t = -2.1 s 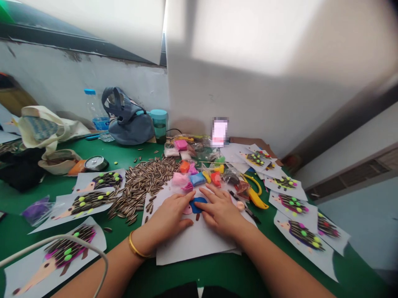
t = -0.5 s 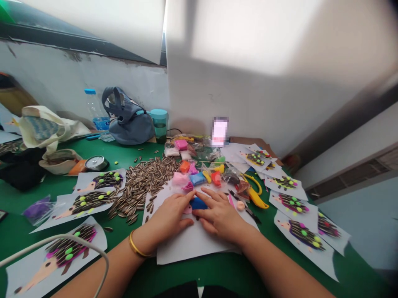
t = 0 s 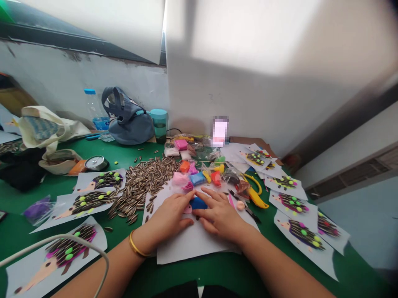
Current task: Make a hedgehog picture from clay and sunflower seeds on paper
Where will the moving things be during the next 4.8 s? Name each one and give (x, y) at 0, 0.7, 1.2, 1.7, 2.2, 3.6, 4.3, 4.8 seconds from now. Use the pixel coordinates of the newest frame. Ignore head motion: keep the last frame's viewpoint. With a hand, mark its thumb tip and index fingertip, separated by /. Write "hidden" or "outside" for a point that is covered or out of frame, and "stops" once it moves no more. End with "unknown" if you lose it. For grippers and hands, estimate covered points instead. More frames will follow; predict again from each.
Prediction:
left hand: (190, 220)/(197, 192) (190, 220)/(197, 192) (190, 219)/(197, 192) (189, 220)/(197, 192) (191, 218)/(199, 205) (199, 224)/(205, 207) (202, 225)/(206, 204) (195, 214)/(196, 197)
right hand: (203, 219)/(194, 215) (204, 220)/(194, 217) (203, 221)/(193, 217) (215, 214)/(204, 207) (211, 218)/(201, 211) (216, 214)/(205, 210) (216, 210)/(205, 203) (208, 217)/(199, 202)

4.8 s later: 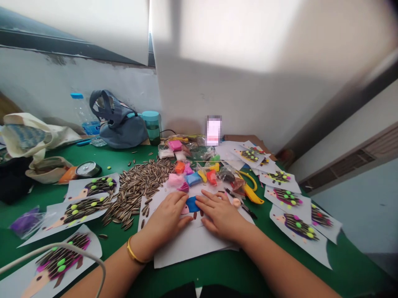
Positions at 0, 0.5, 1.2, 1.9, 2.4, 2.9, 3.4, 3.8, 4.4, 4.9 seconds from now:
right hand: (204, 217)/(195, 203) (197, 219)/(191, 202) (191, 223)/(187, 203) (193, 220)/(192, 199) (191, 225)/(188, 203) (191, 224)/(188, 205) (193, 219)/(190, 201) (199, 213)/(195, 205) (197, 213)/(195, 194) (197, 216)/(191, 203)

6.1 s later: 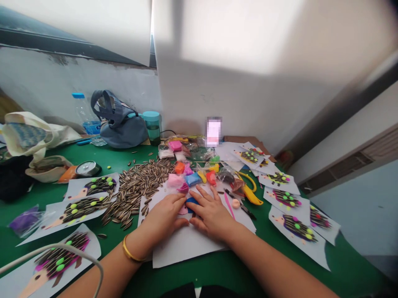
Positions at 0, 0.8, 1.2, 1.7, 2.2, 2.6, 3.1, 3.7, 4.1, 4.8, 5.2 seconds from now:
small bag of magenta clay: (183, 189) (183, 189) (183, 189) (183, 189) (183, 189) (183, 189) (183, 189) (183, 189) (183, 189) (175, 196) (172, 184)
handful of sunflower seeds: hidden hidden hidden hidden hidden hidden hidden hidden hidden (134, 174) (150, 185)
left hand: (185, 218)/(189, 200) (190, 219)/(193, 200) (199, 230)/(200, 206) (201, 235)/(202, 208) (193, 221)/(196, 199) (195, 226)/(197, 204) (177, 197)/(178, 192) (166, 171)/(163, 172) (154, 162)/(155, 166) (137, 167)/(132, 169) (154, 174)/(151, 176)
right hand: (190, 221)/(186, 204) (202, 210)/(197, 195) (197, 227)/(194, 203) (201, 233)/(196, 207) (199, 227)/(196, 200) (198, 229)/(195, 201) (202, 218)/(197, 197) (202, 216)/(199, 197) (203, 214)/(199, 198) (179, 199)/(181, 195) (173, 185)/(175, 182)

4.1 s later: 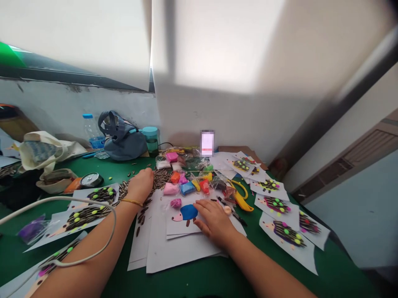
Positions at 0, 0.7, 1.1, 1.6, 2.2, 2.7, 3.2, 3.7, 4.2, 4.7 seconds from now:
small bag of magenta clay: (176, 204) (170, 203) (167, 192) stops
handful of sunflower seeds: hidden (133, 184) (147, 194) (179, 225) (182, 230) (182, 234) (175, 223) (162, 212) (158, 212) hidden
left hand: (152, 173)/(153, 176) (137, 178)/(132, 179) (152, 183)/(148, 185) (186, 207)/(186, 217) (190, 209)/(191, 221) (191, 210)/(190, 226) (181, 203)/(181, 212) (166, 194)/(167, 205) (163, 193)/(162, 204) (169, 195)/(171, 198)
right hand: (196, 220)/(193, 205) (174, 207)/(177, 203) (169, 194)/(171, 191) (187, 214)/(185, 212) (191, 216)/(191, 220) (187, 226)/(186, 229) (198, 210)/(196, 212) (195, 208)/(193, 209) (196, 210)/(193, 211) (198, 208)/(194, 208)

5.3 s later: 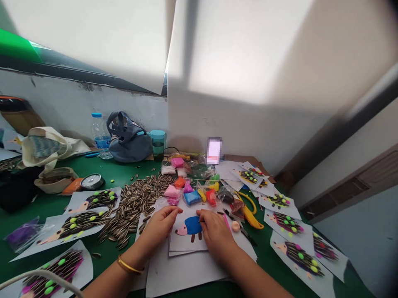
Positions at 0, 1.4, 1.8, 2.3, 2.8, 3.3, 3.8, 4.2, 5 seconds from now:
single sunflower seed: hidden (192, 229) (192, 230) (192, 231) (192, 230) (193, 228) (202, 218) (198, 222) (195, 222)
left hand: (181, 210)/(182, 211) (190, 230)/(192, 237) (190, 230)/(189, 238) (190, 230)/(189, 238) (191, 231)/(189, 239) (188, 229)/(190, 233) (172, 233)/(182, 221) (174, 228)/(182, 223) (174, 226)/(184, 221)
right hand: (205, 223)/(200, 223) (197, 233)/(192, 232) (195, 233)/(194, 233) (195, 233)/(191, 232) (195, 233)/(193, 233) (196, 231)/(194, 231) (206, 220)/(203, 219) (203, 223)/(198, 222) (200, 224)/(194, 223)

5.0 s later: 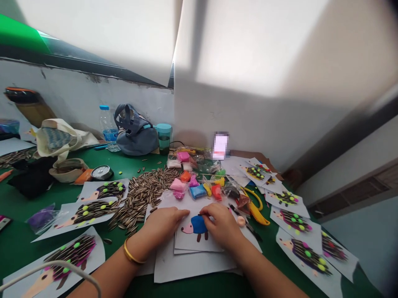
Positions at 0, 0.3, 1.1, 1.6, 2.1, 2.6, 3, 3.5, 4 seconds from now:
single sunflower seed: (200, 214) (196, 218) (195, 220) (195, 220) hidden hidden hidden hidden hidden
left hand: (180, 218)/(189, 213) (181, 219)/(189, 214) (181, 219)/(189, 215) (181, 219)/(189, 214) (181, 219)/(189, 214) (180, 219)/(189, 214) (182, 219)/(190, 210) (188, 203)/(194, 206) (191, 205)/(200, 216)
right hand: (205, 216)/(200, 216) (200, 219)/(196, 220) (197, 221)/(194, 222) (197, 222)/(193, 223) (196, 222)/(192, 223) (197, 222)/(192, 223) (198, 222)/(193, 221) (199, 216)/(193, 214) (189, 227)/(186, 226)

